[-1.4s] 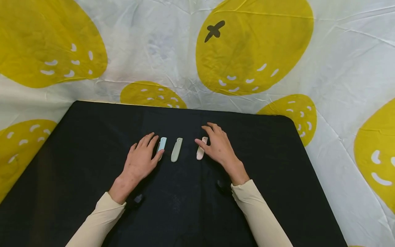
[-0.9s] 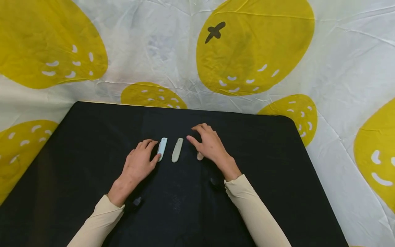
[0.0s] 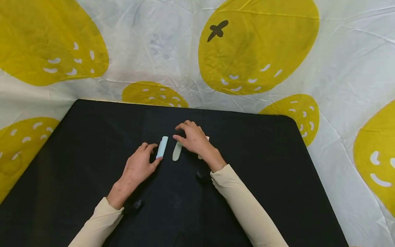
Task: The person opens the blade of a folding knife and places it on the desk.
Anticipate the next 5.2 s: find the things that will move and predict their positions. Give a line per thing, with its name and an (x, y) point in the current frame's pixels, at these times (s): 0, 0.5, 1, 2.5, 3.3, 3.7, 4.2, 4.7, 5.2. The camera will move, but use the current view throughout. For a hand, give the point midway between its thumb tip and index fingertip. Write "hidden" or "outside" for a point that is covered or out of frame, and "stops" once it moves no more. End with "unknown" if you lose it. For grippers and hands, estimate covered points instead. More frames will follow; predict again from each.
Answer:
light blue folding knife: (162, 148) (162, 148) (162, 148) (162, 140) (156, 139) (154, 140) (154, 141) (155, 144) (157, 147)
left hand: (162, 153) (162, 155) (161, 156) (158, 146) (152, 136) (150, 135) (151, 132) (153, 132) (156, 135)
right hand: (177, 133) (173, 135) (169, 137) (174, 132) (169, 139) (166, 142) (164, 139) (161, 141) (162, 144)

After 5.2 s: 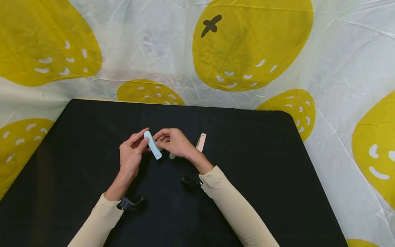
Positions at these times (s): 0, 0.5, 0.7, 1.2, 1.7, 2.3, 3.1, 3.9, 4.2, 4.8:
light blue folding knife: (152, 145) (154, 143) (154, 142) (155, 144) (157, 148) (158, 147) (155, 145) (154, 140) (154, 139) (153, 136)
left hand: (152, 133) (151, 134) (149, 133) (151, 133) (156, 137) (158, 144) (149, 145) stops
right hand: (158, 142) (162, 139) (163, 137) (162, 138) (164, 140) (166, 140) (171, 129) (173, 122) stops

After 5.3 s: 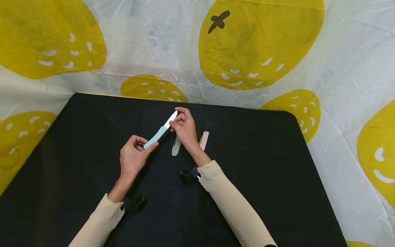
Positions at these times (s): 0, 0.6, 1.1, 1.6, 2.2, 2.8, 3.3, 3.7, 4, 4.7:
light blue folding knife: (157, 136) (157, 139) (158, 142) (157, 144) (159, 141) stops
pale green folding knife: (177, 146) (177, 146) (177, 146) (177, 146) (177, 146) (177, 146) (177, 146) (179, 146) (180, 146) (175, 137)
left hand: (154, 144) (153, 150) (153, 152) (153, 154) (153, 154) (163, 149) (174, 152) (180, 154) (179, 153) (171, 143)
right hand: (175, 115) (171, 118) (168, 123) (166, 125) (168, 125) (180, 124) (183, 132) (184, 134) (185, 135) (186, 128)

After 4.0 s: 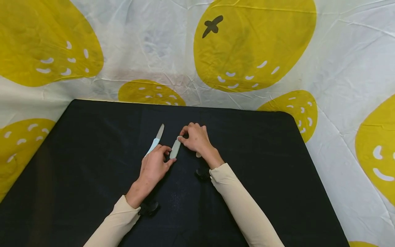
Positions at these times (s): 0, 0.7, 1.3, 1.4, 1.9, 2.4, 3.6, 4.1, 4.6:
pale green folding knife: (175, 148) (170, 140) (166, 138) (165, 138) (162, 139) (163, 143) (167, 147) (164, 149) (167, 151)
left hand: (177, 156) (169, 146) (163, 138) (162, 137) (158, 134) (159, 134) (163, 137) (161, 140) (167, 145)
right hand: (182, 138) (183, 130) (180, 135) (179, 137) (175, 143) (171, 142) (173, 139) stops

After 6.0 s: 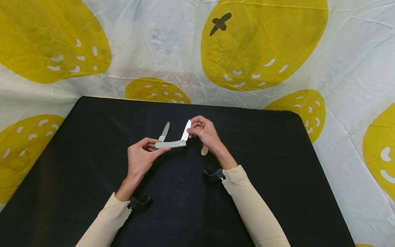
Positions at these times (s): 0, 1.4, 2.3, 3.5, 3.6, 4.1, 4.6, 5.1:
pale green folding knife: (173, 144) (171, 136) (177, 145) (182, 148) (181, 149) (186, 145) stops
left hand: (167, 146) (167, 144) (176, 153) (180, 161) (180, 161) (181, 160) (193, 158) (203, 156)
right hand: (192, 127) (196, 123) (195, 120) (190, 127) (190, 128) (193, 127) (206, 124) (213, 129)

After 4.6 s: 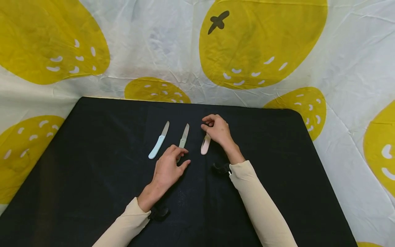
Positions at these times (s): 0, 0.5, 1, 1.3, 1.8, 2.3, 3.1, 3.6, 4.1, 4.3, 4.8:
pink folding knife: (206, 144) (206, 144) (206, 143) (206, 143) (205, 144) (205, 142) (197, 134) (194, 134) (192, 135) (193, 136) (192, 140)
left hand: (192, 158) (202, 155) (206, 153) (207, 152) (207, 152) (205, 148) (193, 133) (187, 128) (189, 128) stops
right hand: (206, 123) (213, 128) (213, 132) (212, 133) (212, 134) (213, 131) (212, 131) (205, 138) (201, 141) (199, 138) (196, 135)

